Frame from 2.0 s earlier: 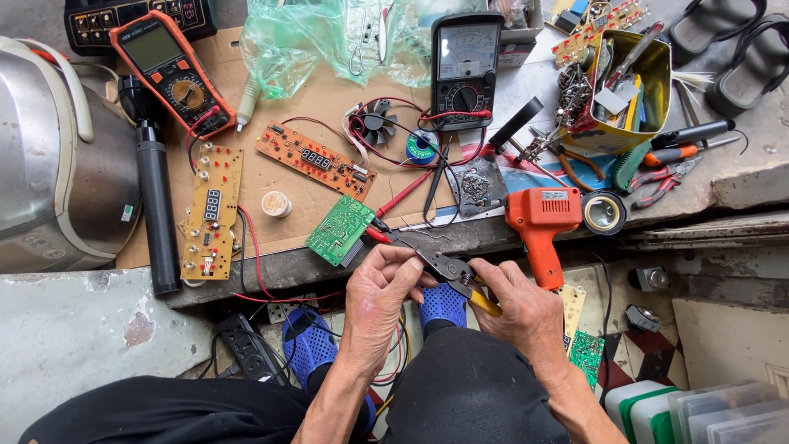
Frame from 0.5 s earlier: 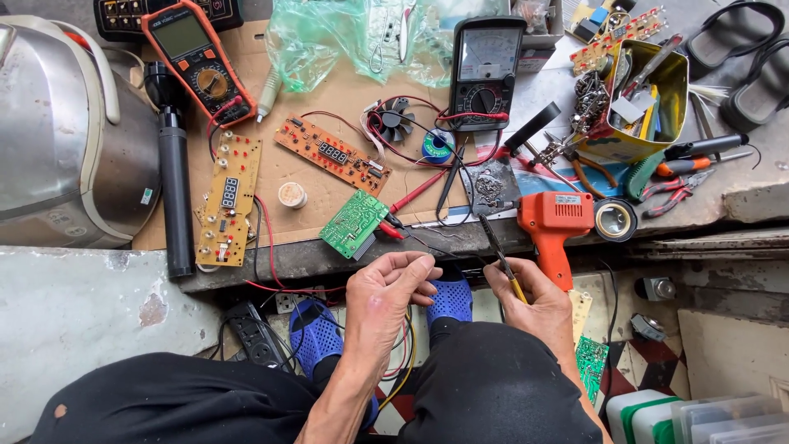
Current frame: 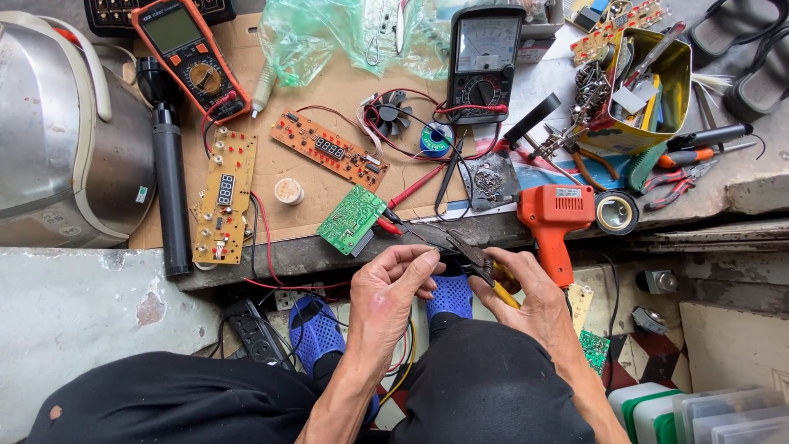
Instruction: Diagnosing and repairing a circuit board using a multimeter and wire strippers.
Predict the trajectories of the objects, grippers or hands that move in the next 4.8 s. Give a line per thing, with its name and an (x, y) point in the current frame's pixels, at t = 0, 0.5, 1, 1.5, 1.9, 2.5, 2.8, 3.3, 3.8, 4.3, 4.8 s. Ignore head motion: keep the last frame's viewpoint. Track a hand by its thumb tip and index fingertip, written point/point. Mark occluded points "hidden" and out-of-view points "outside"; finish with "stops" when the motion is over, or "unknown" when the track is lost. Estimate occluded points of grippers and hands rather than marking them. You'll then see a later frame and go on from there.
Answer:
yellow-handled wire strippers: (483, 265) (494, 265) (477, 270) (475, 270) (473, 270) (472, 271) (471, 271) (470, 270) (470, 268) (596, 242) outside
left hand: (433, 262)/(436, 252) (433, 263)/(432, 255) (435, 263)/(437, 253) (434, 262)/(436, 254) (433, 259)/(434, 255) (434, 258)/(432, 253) (432, 258)/(432, 253) (431, 257)/(431, 253) (431, 257)/(431, 255) (427, 264)/(434, 259) (383, 242)/(394, 218)
right hand: (472, 291)/(482, 254) (477, 290)/(489, 254) (471, 299)/(473, 253) (471, 299)/(473, 253) (469, 290)/(474, 255) (468, 290)/(473, 259) (470, 288)/(473, 259) (473, 289)/(478, 261) (483, 273)/(481, 260) (580, 249)/(572, 244) outside

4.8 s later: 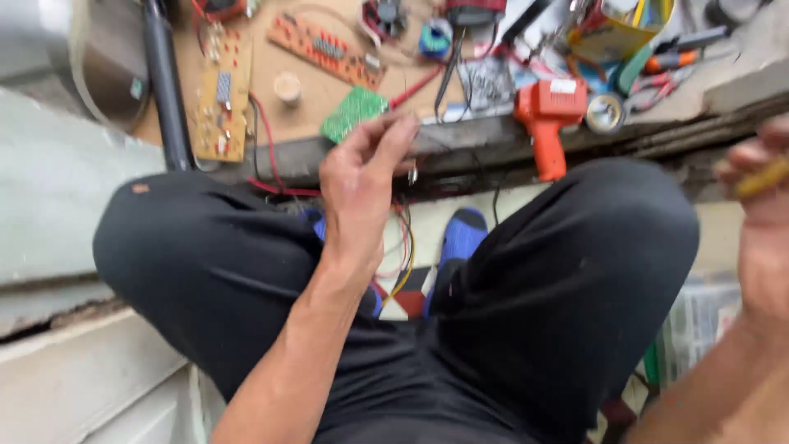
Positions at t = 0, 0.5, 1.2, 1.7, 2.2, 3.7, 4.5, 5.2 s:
yellow-handled wire strippers: (763, 179) (539, 139) (387, 112) stops
green utility knife: (631, 70) (631, 70) (631, 70) (622, 122) (649, 128) (420, 111) (453, 117) (467, 93)
short thin wire piece: hidden hidden hidden hidden hidden outside (384, 17) hidden
left hand: (403, 133)/(409, 121) outside (269, 62)/(266, 67) (280, 101)/(278, 105) (407, 49)/(410, 53) (365, 18)/outside (373, 32)/(370, 24) (383, 43)/(381, 44)
right hand: outside/(786, 133) (419, 114)/(416, 140) (472, 101)/(477, 80) (611, 127)/(629, 126) (664, 132)/(656, 126) (400, 47)/(379, 13) (452, 31)/(436, 25) (477, 8)/outside

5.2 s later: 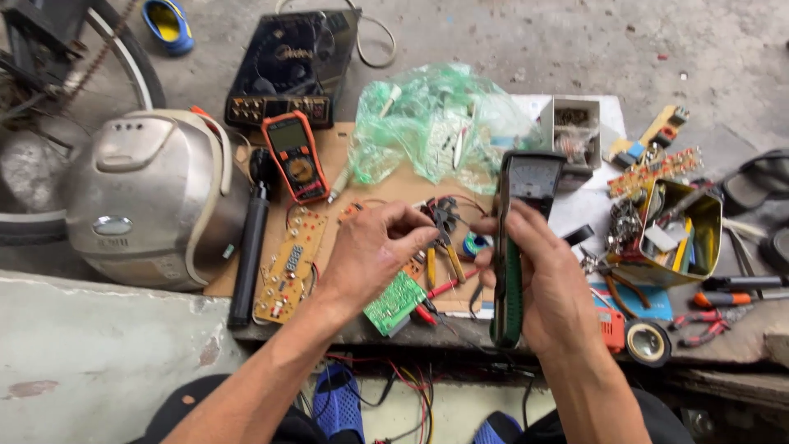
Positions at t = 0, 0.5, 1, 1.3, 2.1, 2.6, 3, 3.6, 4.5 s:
green utility knife: (507, 277) (515, 288) (480, 328) (461, 315) (463, 318) (464, 319) stops
left hand: (431, 237)/(430, 234) (434, 252)/(432, 251) (430, 251)/(425, 249) (428, 259)/(427, 248) (424, 262)/(425, 256) (422, 266)/(425, 258) (423, 266)/(426, 259) (429, 267)/(428, 270) (424, 267)/(429, 263)
right hand: (518, 221)/(500, 200) (529, 220)/(509, 204) (469, 279)/(460, 243) (445, 283)/(441, 246) (447, 282)/(439, 254) (446, 284)/(438, 256) (449, 284)/(439, 258) (459, 283)/(444, 262) (454, 290)/(445, 259)

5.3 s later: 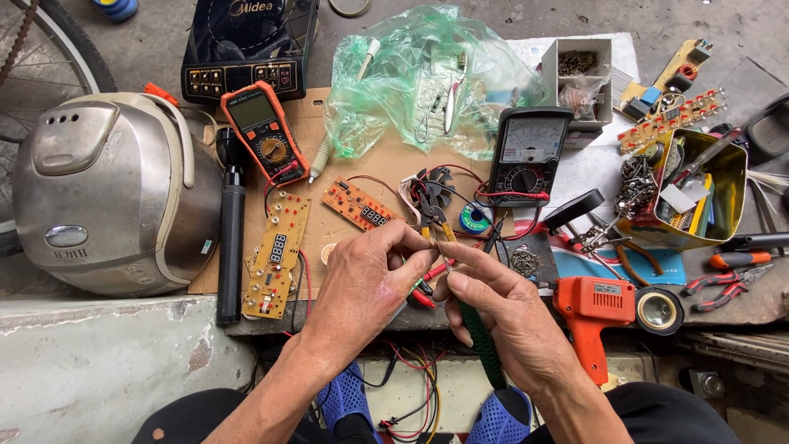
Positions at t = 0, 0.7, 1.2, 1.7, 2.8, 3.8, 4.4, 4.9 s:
right hand: (456, 279)/(440, 246) (473, 267)/(453, 238) (453, 282)/(438, 245) (456, 281)/(441, 246) (474, 271)/(453, 240) (465, 280)/(448, 245) (466, 279)/(448, 244) (473, 274)/(447, 244)

